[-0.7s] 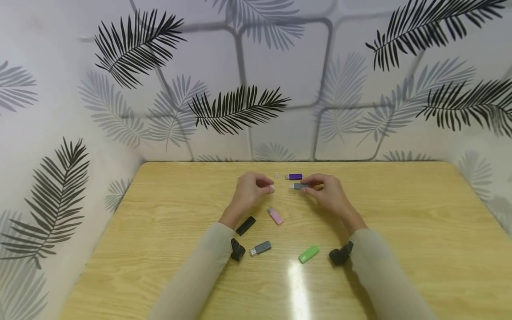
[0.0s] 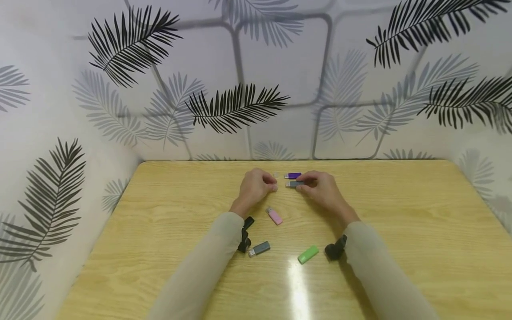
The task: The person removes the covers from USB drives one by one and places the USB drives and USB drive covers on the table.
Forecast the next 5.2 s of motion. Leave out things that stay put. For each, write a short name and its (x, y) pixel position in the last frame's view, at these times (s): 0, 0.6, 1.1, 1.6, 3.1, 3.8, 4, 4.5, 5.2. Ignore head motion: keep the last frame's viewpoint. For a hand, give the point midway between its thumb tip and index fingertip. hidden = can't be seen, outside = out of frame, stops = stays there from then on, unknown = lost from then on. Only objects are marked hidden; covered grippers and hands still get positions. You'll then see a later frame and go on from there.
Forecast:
black USB drive: hidden hidden hidden hidden hidden (362, 232) (363, 232) (362, 234) (355, 244)
black USB cap: hidden hidden hidden hidden hidden (358, 224) (357, 223) (354, 227) (345, 238)
left hand: (276, 183) (277, 183) (277, 182) (274, 179) (284, 195) (297, 203) (302, 206) (316, 217) (331, 231)
right hand: (295, 182) (295, 182) (296, 182) (300, 177) (333, 204) (352, 218) (353, 223) (355, 231) (349, 239)

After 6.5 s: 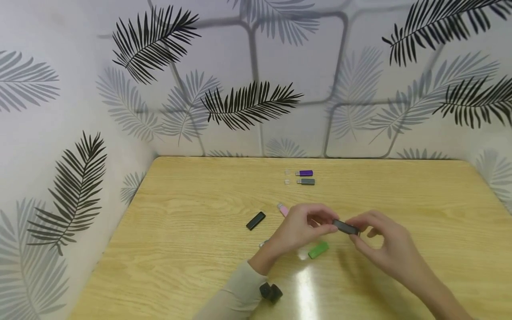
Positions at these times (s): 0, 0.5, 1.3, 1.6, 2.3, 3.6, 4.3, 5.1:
black USB drive: (350, 229) (337, 216) (323, 205) (317, 200) (305, 195) stops
black USB cap: (336, 223) (324, 213) (310, 202) (305, 197) (293, 193) stops
left hand: (333, 220) (321, 211) (309, 200) (303, 196) (294, 192) stops
right hand: (343, 226) (333, 214) (320, 204) (314, 199) (303, 194) stops

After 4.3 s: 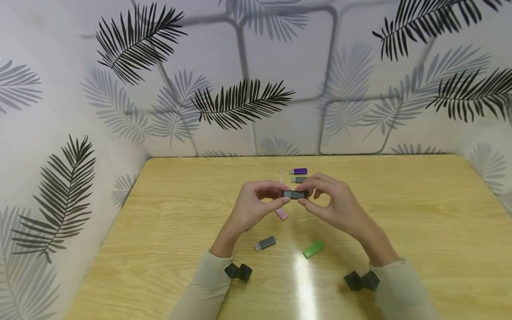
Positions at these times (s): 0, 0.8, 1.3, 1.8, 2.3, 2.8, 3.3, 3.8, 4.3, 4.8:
black USB drive: (298, 195) (298, 196) (300, 196) (340, 184) (329, 185) (325, 182) (321, 180) (314, 183) (308, 180) (304, 182)
black USB cap: (286, 194) (286, 195) (287, 195) (248, 176) (264, 181) (270, 182) (274, 182) (273, 185) stops
left hand: (287, 193) (288, 194) (288, 195) (257, 178) (267, 182) (272, 182) (276, 182) stops
right hand: (297, 194) (299, 195) (299, 196) (335, 188) (329, 188) (325, 184) (321, 182) (315, 184) (308, 180) (304, 181)

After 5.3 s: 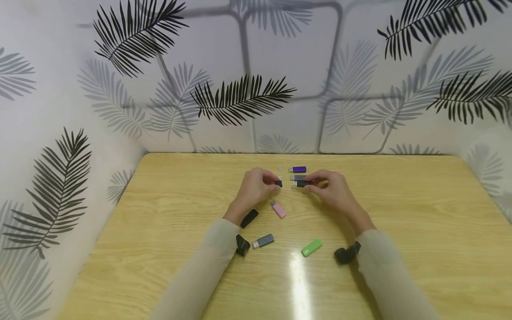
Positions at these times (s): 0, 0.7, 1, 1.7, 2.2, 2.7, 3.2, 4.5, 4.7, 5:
left hand: (279, 183) (280, 185) (280, 185) (279, 185) (278, 184) (276, 186) (276, 197) (279, 203) stops
right hand: (302, 182) (301, 184) (302, 185) (302, 185) (305, 183) (306, 183) (306, 188) (295, 197) (293, 199) (289, 201)

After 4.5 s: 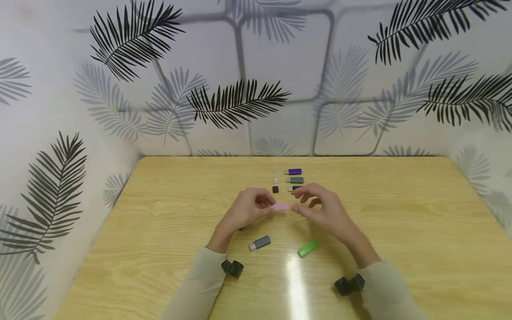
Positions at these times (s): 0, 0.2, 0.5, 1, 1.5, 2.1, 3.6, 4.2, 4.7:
pink USB drive: (281, 207) (281, 207) (282, 208) (284, 207) (288, 205) (290, 203) (293, 203) stops
clear USB cap: (272, 207) (272, 207) (273, 207) (275, 206) (277, 204) (280, 202) stops
left hand: (275, 204) (276, 204) (276, 205) (279, 204) (281, 202) (282, 200) stops

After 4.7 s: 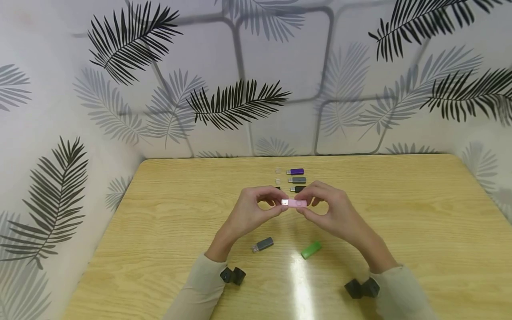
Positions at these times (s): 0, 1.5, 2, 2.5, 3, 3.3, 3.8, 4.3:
pink USB drive: (296, 204) (317, 193) (316, 193) (312, 195) (308, 194) (306, 195) stops
clear USB cap: (285, 203) (261, 188) (268, 192) (271, 195) (271, 196) (271, 196) stops
left hand: (286, 201) (263, 186) (271, 190) (272, 193) stops
right hand: (295, 202) (316, 194) (314, 193) (310, 194) (307, 194) stops

